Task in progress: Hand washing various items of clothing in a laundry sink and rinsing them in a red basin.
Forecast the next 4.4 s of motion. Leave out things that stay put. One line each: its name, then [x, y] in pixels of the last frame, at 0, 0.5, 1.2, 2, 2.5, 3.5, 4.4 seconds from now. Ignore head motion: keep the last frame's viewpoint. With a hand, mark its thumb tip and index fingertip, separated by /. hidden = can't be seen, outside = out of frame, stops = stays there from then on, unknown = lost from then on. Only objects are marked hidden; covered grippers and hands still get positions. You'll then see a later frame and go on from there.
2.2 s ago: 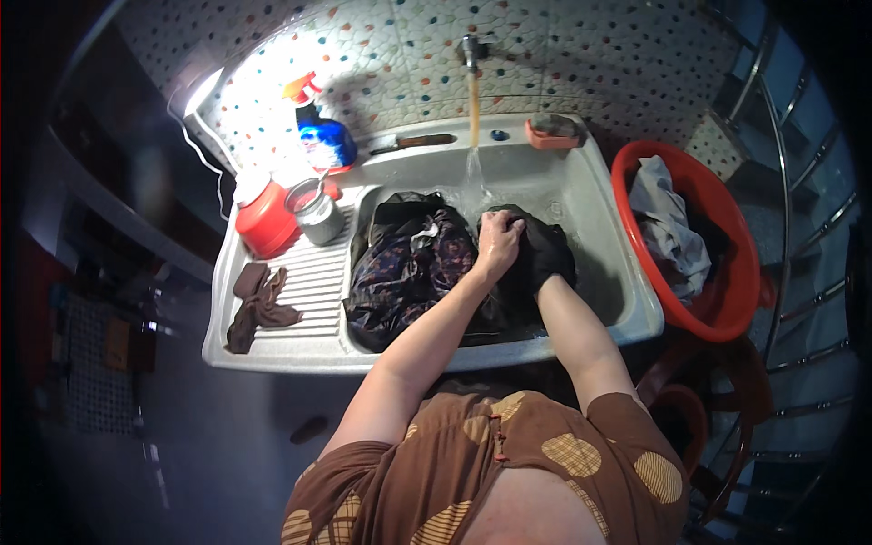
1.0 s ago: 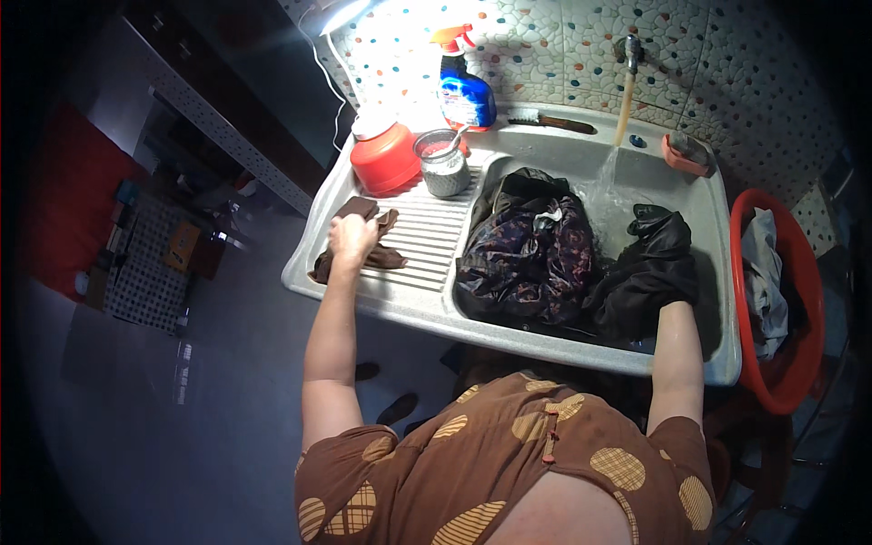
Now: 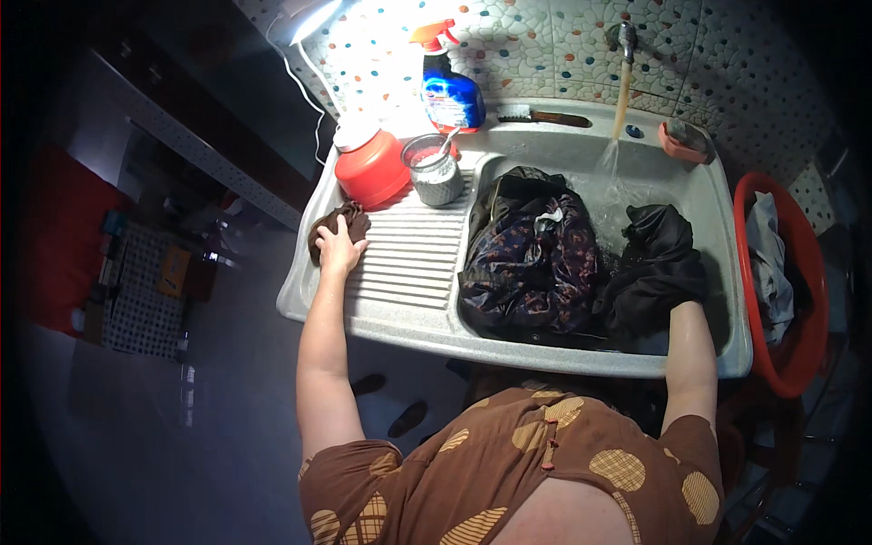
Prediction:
black trousers: [654, 268] [652, 269] [643, 270] [643, 282] [633, 229] [603, 243] [702, 177]
left hand: [362, 245]/[338, 217] [418, 219]/[405, 222] [662, 216]/[649, 237] [638, 258]/[639, 258] [482, 187]/[484, 186] [602, 185]/[604, 182] [633, 245]/[628, 245]
right hand: [667, 226]/[663, 221] [661, 219]/[661, 214] [633, 210]/[635, 207] [627, 241]/[628, 225] [721, 217]/[708, 188] [605, 253]/[602, 201] [763, 102]/[748, 90]

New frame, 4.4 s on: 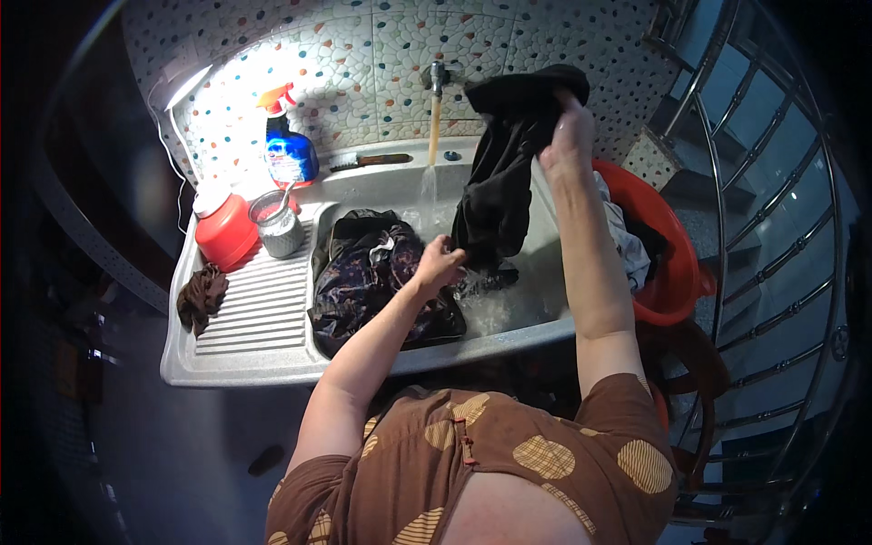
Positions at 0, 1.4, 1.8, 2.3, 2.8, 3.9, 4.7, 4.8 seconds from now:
black trousers: [507, 170] [511, 206] [501, 230] [514, 224] [478, 264] [514, 244] [472, 252] [477, 257]
left hand: [461, 249]/[459, 251] [541, 245]/[528, 241] [528, 254]/[525, 255] [536, 255]/[532, 250] [459, 226]/[461, 234] [527, 240]/[531, 248] [515, 258]/[514, 264] [502, 249]/[496, 250]
right hand: [552, 88]/[538, 84] [502, 202]/[489, 193] [490, 216]/[474, 208] [517, 220]/[497, 212] [450, 256]/[439, 239] unknown

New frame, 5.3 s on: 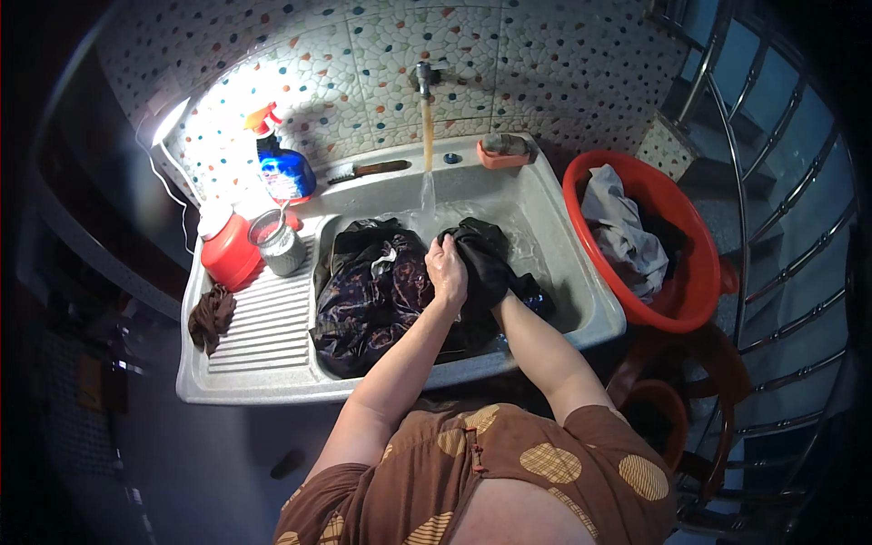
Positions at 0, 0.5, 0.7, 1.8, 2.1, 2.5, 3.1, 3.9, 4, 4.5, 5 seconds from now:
black trousers: [485, 270] [489, 278] [496, 268] [501, 275] [509, 281] [513, 277] [503, 270] [511, 250] [510, 259] [501, 280] [504, 281]
left hand: [457, 233]/[462, 239] [464, 247]/[473, 248] [529, 291]/[527, 293] [484, 238]/[485, 253] [523, 279]/[527, 284] [520, 276]/[525, 282] [523, 289]/[524, 288] [535, 284]/[534, 286] [535, 282]/[531, 282] [484, 231]/[476, 233] [478, 235]/[469, 235]
right hand: [469, 249]/[454, 240] [452, 268]/[445, 251] [470, 254]/[463, 237] [469, 259]/[462, 247] [467, 252]/[458, 240] [484, 260]/[474, 250] [468, 245]/[457, 238] [491, 229]/[484, 215] [497, 238]/[490, 223] [479, 255]/[471, 238] [468, 265]/[462, 244]

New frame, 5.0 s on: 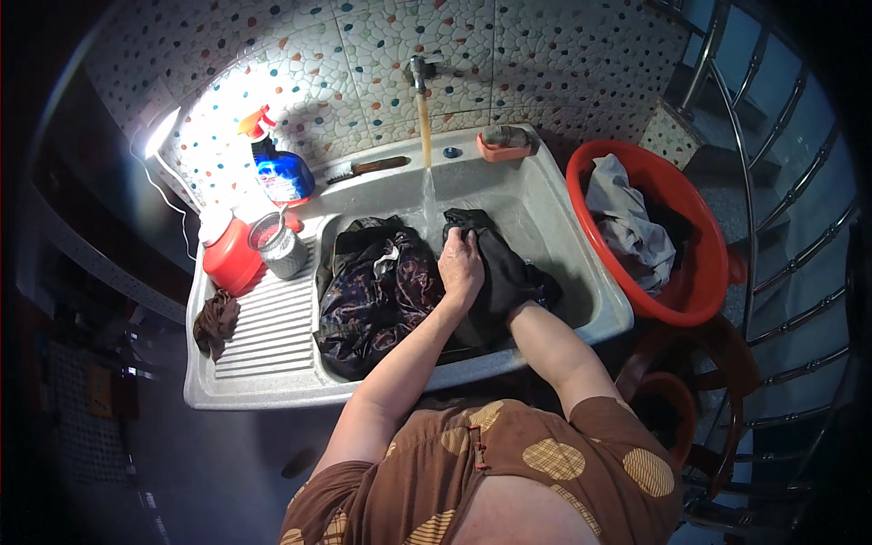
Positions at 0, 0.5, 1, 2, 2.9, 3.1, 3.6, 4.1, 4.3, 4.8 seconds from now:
black trousers: [497, 278] [491, 278] [489, 263] [490, 280] [456, 231] [453, 205] [464, 253] [444, 285] [442, 283] [455, 278]
left hand: [468, 233]/[458, 234] [480, 237]/[478, 240] [529, 277]/[522, 272] [467, 237]/[471, 239] [327, 255]/[333, 261] [324, 256]/[332, 262] [333, 248]/[339, 252] [393, 237]/[417, 237] [395, 238]/[420, 241] [431, 252]/[435, 244]
right hand: [459, 265]/[452, 243] [466, 263]/[463, 237] [474, 252]/[470, 230] [507, 227]/[501, 211] [562, 151]/[557, 145] [572, 43]/[572, 43] outside [423, 282]/[423, 215] [412, 265]/[418, 222] [442, 235]/[441, 246]

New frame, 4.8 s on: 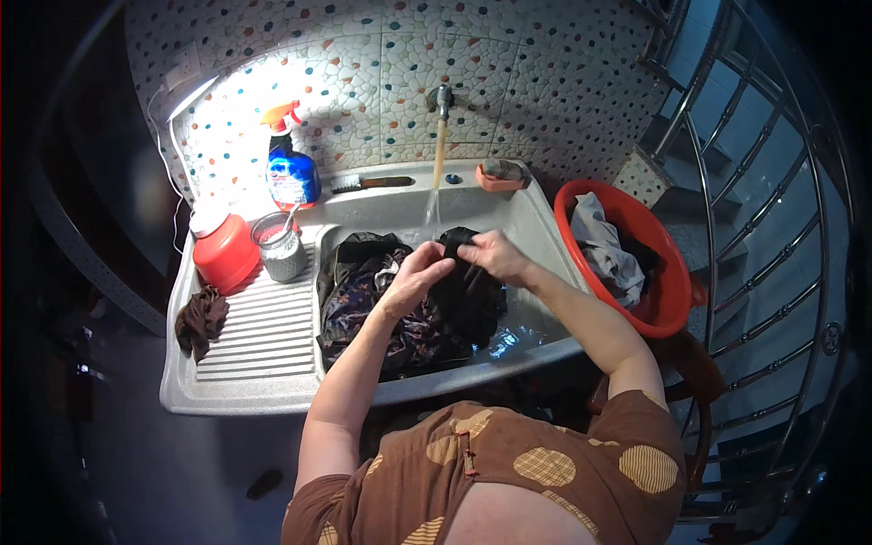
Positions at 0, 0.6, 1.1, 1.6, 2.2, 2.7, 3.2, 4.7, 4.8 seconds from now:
black trousers: [466, 289] [526, 271] [514, 232] [492, 298] [482, 292] [456, 286] [485, 271] [480, 290] [478, 287]
left hand: [449, 263]/[449, 257] [521, 289]/[521, 281] [494, 189]/[482, 186] [437, 311]/[424, 308] [404, 272]/[389, 267] [337, 238]/[342, 242] [493, 195]/[496, 187] [472, 264]/[469, 264] [472, 252]/[470, 252]
right hand: [458, 249]/[453, 259] [587, 185]/[571, 184] [608, 175]/[592, 180] [587, 294]/[561, 298] [566, 311]/[547, 302] [536, 324]/[526, 298] [482, 247]/[477, 232] [489, 214]/[490, 216] [494, 214]/[493, 216]

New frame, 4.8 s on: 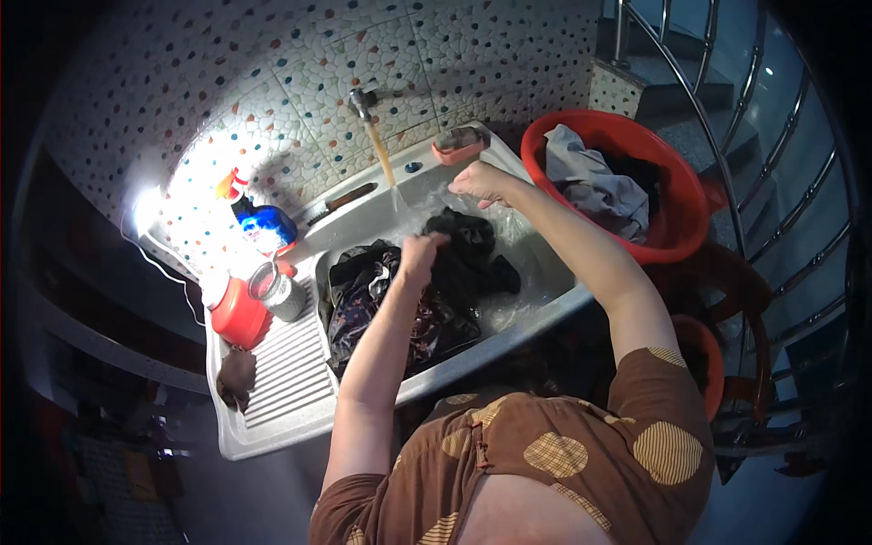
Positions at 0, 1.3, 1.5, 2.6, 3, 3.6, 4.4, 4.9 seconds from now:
black trousers: [467, 263] [441, 197] [441, 226] [452, 265] [455, 281] [456, 305] [458, 242] [429, 199]
left hand: [448, 231]/[448, 231] [405, 121]/[419, 108] [375, 142]/[391, 143] [356, 209]/[406, 179] [390, 212]/[396, 219] [409, 249]/[402, 249] [356, 256]/[361, 256] [366, 259]/[375, 258]
right hand: [452, 187]/[456, 188] [465, 115]/[436, 127] [459, 158]/[408, 186] [431, 239]/[415, 254] [423, 251]/[410, 267] [404, 291]/[418, 293] [432, 208]/[434, 202] [417, 152]/[437, 137]

